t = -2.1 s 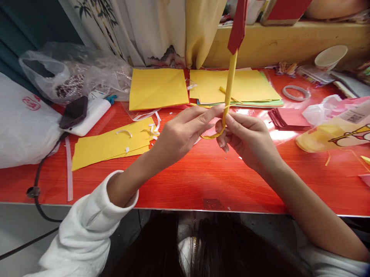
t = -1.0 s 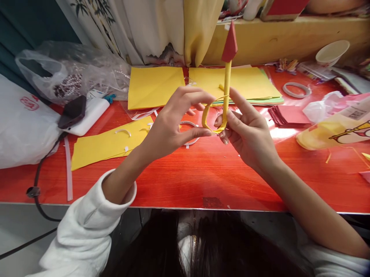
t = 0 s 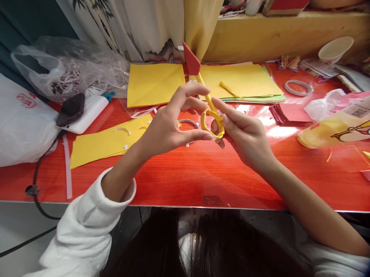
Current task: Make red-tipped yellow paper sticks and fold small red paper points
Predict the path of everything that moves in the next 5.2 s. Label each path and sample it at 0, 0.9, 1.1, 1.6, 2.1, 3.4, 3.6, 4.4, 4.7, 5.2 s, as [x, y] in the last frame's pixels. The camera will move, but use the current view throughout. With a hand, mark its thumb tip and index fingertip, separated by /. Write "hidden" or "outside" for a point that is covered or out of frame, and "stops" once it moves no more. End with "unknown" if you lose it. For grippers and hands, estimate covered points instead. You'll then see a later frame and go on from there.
red-tipped yellow paper stick with loop: [203, 87] [201, 89] [200, 90] [202, 85] [205, 81] [197, 89] [196, 90] [193, 83] [193, 86] [189, 91]
left hand: [213, 142]/[216, 94] [213, 137]/[211, 113] [214, 136]/[213, 113] [212, 135]/[217, 110] [213, 134]/[216, 104] [211, 143]/[210, 120] [211, 142]/[208, 118] [212, 139]/[220, 112] [215, 141]/[217, 94] [213, 141]/[212, 107]
right hand: [224, 117]/[212, 100] [223, 119]/[210, 101] [220, 120]/[208, 104] [221, 119]/[210, 99] [225, 114]/[214, 95] [225, 118]/[210, 102] [223, 120]/[209, 103] [223, 120]/[209, 104] stops

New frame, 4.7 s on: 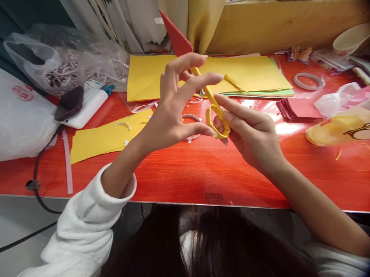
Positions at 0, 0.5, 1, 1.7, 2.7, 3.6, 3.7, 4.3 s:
red-tipped yellow paper stick with loop: [198, 75] [193, 81] [201, 77] [214, 83] [231, 79] [227, 78] [225, 78] [218, 80]
left hand: [220, 137]/[224, 84] [218, 136]/[218, 99] [221, 145]/[226, 111] [220, 149]/[235, 118] [226, 149]/[241, 103] [218, 135]/[225, 124] [216, 133]/[227, 124] [215, 120]/[214, 121]
right hand: [227, 116]/[214, 97] [226, 117]/[213, 99] [220, 125]/[216, 113] [222, 127]/[212, 125] [217, 127]/[209, 122] [217, 127]/[209, 122] [217, 127]/[208, 123] [212, 129]/[203, 124]

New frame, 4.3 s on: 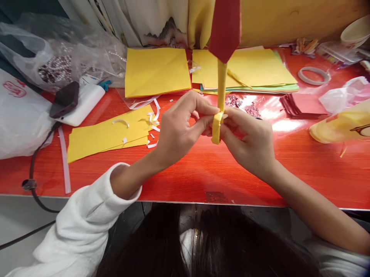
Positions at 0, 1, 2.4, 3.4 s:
red-tipped yellow paper stick with loop: [223, 71] [210, 86] [214, 69] [183, 106]
left hand: [219, 116]/[217, 117] [221, 117]/[211, 119] [214, 97]/[207, 111] [152, 45]/[159, 66]
right hand: [215, 126]/[205, 120] [209, 131]/[203, 133] [214, 117]/[206, 114] [200, 139]/[196, 141]

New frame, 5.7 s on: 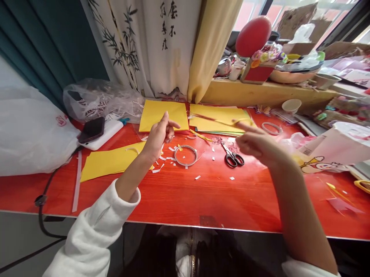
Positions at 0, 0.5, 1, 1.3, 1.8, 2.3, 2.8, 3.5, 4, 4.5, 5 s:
red-tipped yellow paper stick with loop: [223, 122] [246, 115] [282, 104] [223, 119] [197, 178] [174, 231] [171, 223] [213, 157] [215, 136] [204, 132] [198, 139]
left hand: [169, 108]/[180, 128] [174, 113]/[182, 131] [174, 112]/[183, 130] [174, 111]/[182, 131] [171, 109]/[182, 129] [181, 121]/[185, 135] [186, 131]/[186, 141] [201, 142]/[199, 151] [205, 142]/[205, 143] [203, 145]/[203, 140] [203, 150]/[198, 154]

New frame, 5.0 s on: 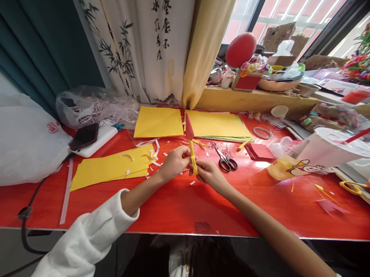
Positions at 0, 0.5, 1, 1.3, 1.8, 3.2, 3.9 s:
red-tipped yellow paper stick with loop: [191, 145] [184, 139] [192, 139] [186, 136] [192, 136] [178, 147] [186, 142]
left hand: [196, 156]/[192, 161] [193, 151]/[187, 155] [199, 153]/[197, 158] [194, 150]/[192, 155] [198, 152]/[195, 156] [177, 130]/[176, 136] [193, 149]/[192, 151]
right hand: [192, 166]/[192, 174] [199, 157]/[192, 159] [200, 156]/[197, 164] [204, 155]/[200, 153] [195, 163]/[192, 165] [189, 170]/[192, 171] [202, 154]/[199, 162]

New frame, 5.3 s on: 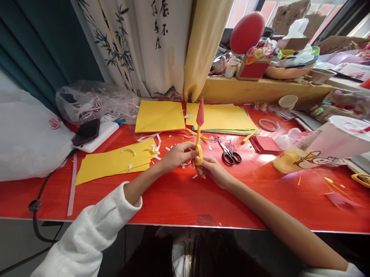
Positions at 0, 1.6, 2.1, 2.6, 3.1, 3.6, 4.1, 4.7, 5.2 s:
red-tipped yellow paper stick with loop: [199, 133] [177, 113] [180, 116] [194, 126] [178, 115] [174, 117] [181, 144] stops
red-tipped yellow paper stick with loop: [364, 179] hidden hidden hidden [211, 134] [212, 138] [215, 137] [226, 138] [214, 140]
left hand: [202, 153]/[200, 156] [185, 129]/[187, 135] [187, 131]/[189, 138] [199, 144]/[198, 148] [187, 132]/[188, 135] [176, 132]/[172, 139] [213, 167]/[210, 151] [206, 158]/[211, 147] [208, 163]/[210, 152]

